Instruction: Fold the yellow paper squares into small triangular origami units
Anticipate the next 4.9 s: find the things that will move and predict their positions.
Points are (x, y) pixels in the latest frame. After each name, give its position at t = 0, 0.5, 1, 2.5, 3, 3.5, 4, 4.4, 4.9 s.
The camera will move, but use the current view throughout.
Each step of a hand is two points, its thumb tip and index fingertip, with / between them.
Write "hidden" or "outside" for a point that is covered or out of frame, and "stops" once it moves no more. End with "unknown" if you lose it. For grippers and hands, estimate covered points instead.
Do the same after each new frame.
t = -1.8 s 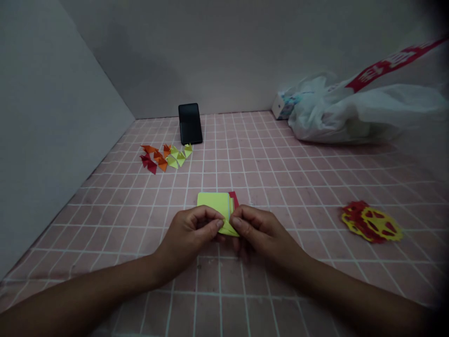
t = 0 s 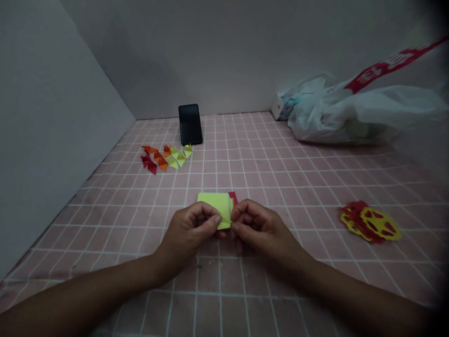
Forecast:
small folded yellow paper: (223, 224) (226, 226) (225, 227) (226, 225) (226, 226) (226, 227) (226, 231) stops
left hand: (224, 218)/(220, 223) (228, 222)/(220, 224) (225, 218)/(224, 223) (226, 222)/(224, 218) (225, 223)/(222, 220) (224, 224)/(221, 222) (224, 227)/(221, 225) (220, 229)/(220, 228) (218, 229)/(222, 232)

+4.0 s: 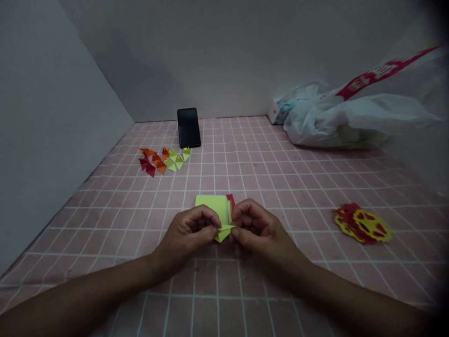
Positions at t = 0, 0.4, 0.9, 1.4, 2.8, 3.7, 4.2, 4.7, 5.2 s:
small folded yellow paper: (224, 233) (223, 235) (222, 234) (223, 228) (224, 229) (225, 221) stops
left hand: (221, 229)/(219, 227) (217, 231)/(217, 230) (216, 231)/(219, 234) (219, 223)/(221, 220) (225, 225)/(222, 231) (227, 228)/(218, 214) (226, 229)/(220, 221) (225, 226)/(218, 226) (225, 225)/(215, 224)
right hand: (229, 232)/(237, 223) (230, 234)/(235, 229) (223, 229)/(230, 226) (224, 226)/(234, 230) (231, 229)/(230, 237) (229, 215)/(238, 227) (229, 216)/(238, 229) (226, 219)/(235, 232) (225, 221)/(233, 234)

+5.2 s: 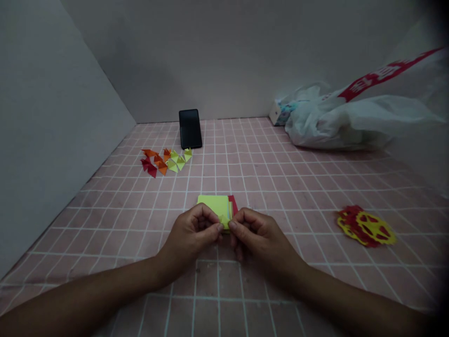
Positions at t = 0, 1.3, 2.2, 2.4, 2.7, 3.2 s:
left hand: (227, 226)/(216, 225) (223, 222)/(218, 219) (224, 227)/(220, 221) (225, 229)/(222, 225) (228, 231)/(221, 217) (228, 231)/(220, 218)
right hand: (226, 222)/(234, 235) (227, 223)/(232, 240) (221, 234)/(228, 237) (220, 233)/(230, 240) (225, 226)/(232, 239) (225, 226)/(232, 245)

